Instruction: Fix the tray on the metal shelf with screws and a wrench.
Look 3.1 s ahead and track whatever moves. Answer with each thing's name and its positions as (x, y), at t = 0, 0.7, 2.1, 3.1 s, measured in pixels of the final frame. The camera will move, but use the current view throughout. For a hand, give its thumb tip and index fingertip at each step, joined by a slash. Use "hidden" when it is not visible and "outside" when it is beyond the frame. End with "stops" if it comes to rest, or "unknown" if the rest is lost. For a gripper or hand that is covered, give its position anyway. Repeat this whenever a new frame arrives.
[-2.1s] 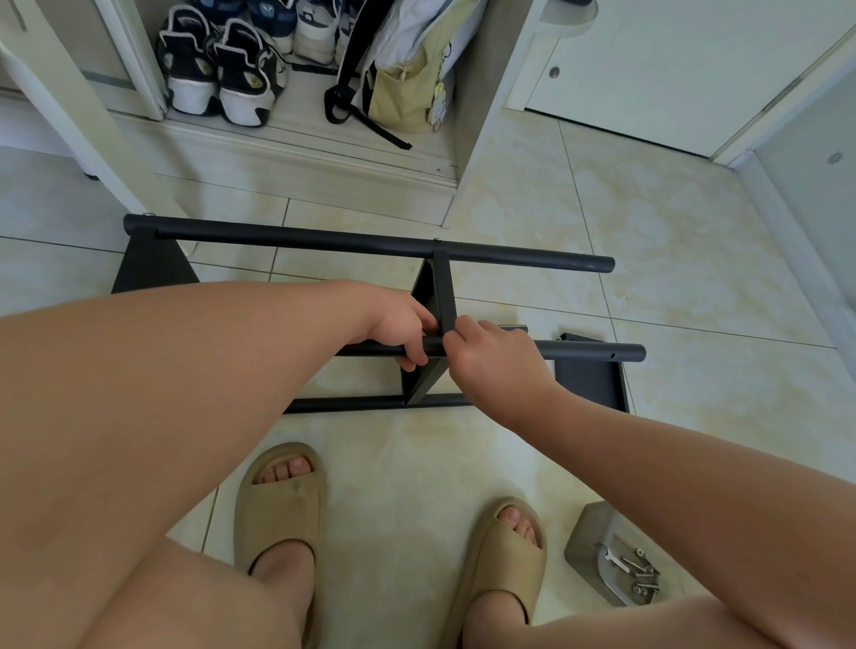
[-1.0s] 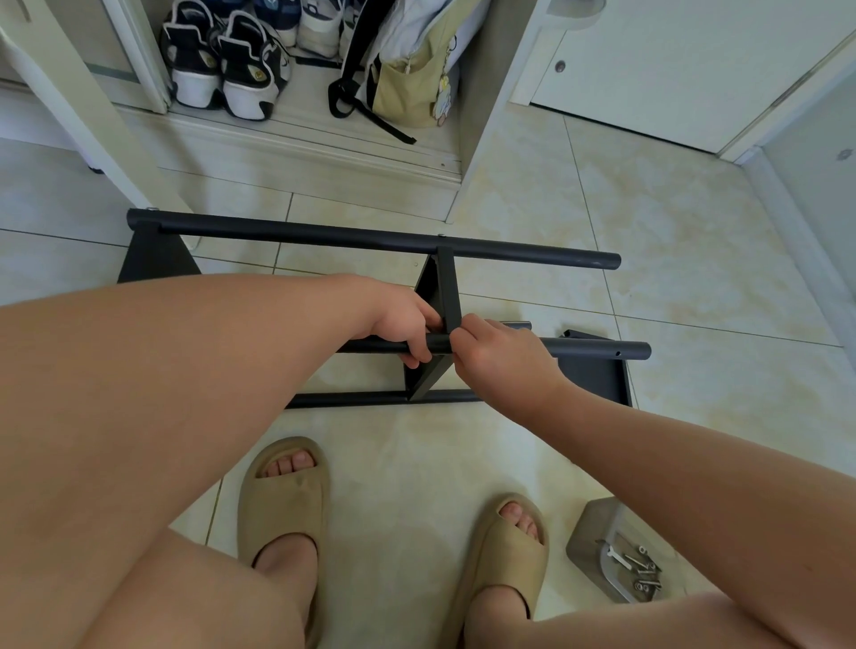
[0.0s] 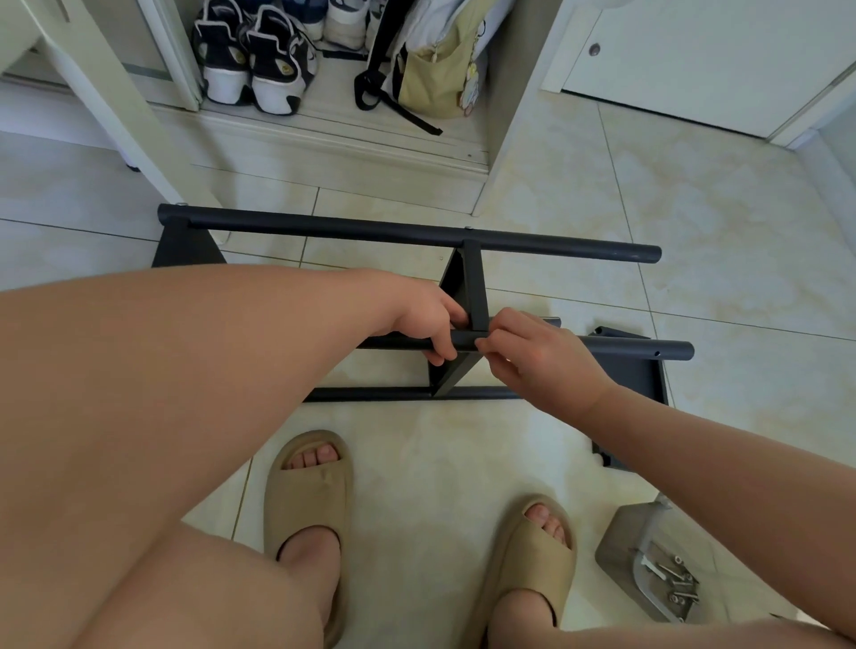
black metal shelf frame: (463, 305) (462, 312) (481, 365) (481, 365)
left hand: (445, 361)/(468, 337) (445, 366)/(469, 343) (649, 555)/(642, 517) (642, 551)/(638, 514)
right hand: (491, 345)/(489, 346) (495, 356)/(504, 335) (665, 568)/(654, 529) (647, 536)/(634, 523)

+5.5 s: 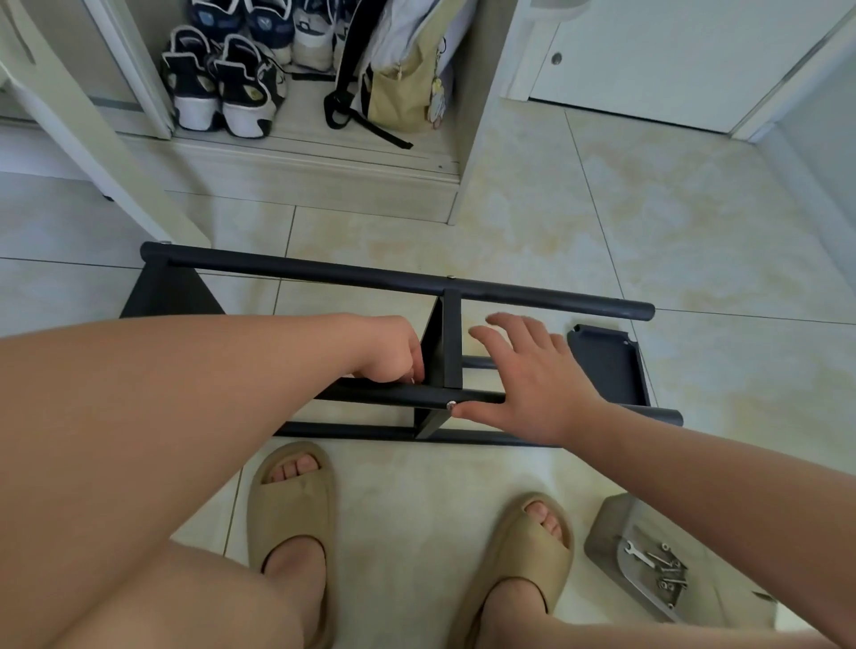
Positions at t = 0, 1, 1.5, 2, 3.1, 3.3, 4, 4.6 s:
left hand: (406, 378)/(421, 383) (436, 377)/(440, 380) (439, 380)/(442, 385) (439, 386)/(442, 389) (434, 384)/(446, 394) (442, 382)/(446, 390) (437, 385)/(447, 394) (431, 384)/(446, 393)
right hand: (450, 407)/(473, 332) (444, 406)/(447, 297) stops

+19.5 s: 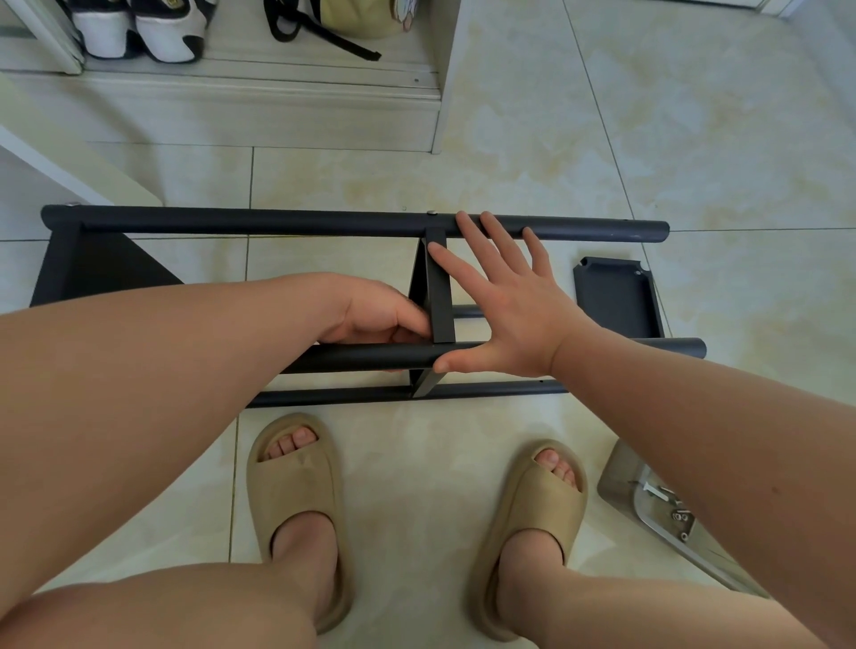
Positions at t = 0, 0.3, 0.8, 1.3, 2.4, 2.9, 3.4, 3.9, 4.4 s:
black metal shelf frame: (432, 301) (432, 300) (424, 309) (421, 321) (415, 295) (413, 285) stops
silver hex key: hidden hidden hidden hidden hidden hidden hidden (669, 499) (703, 481)
left hand: (437, 341)/(442, 356) (428, 339)/(448, 347) (371, 380)/(334, 365) (333, 252)/(347, 231) (422, 229)/(408, 197) (643, 399)/(648, 363) (644, 487)/(650, 473) (643, 499)/(652, 477) (625, 471)/(651, 462)
right hand: (431, 360)/(434, 243) (433, 358)/(434, 241) (429, 349)/(443, 252) (473, 300)/(480, 205) (502, 255)/(511, 202) (702, 416)/(707, 359) (679, 496)/(668, 478) (691, 507)/(680, 499) (711, 481)/(707, 481)

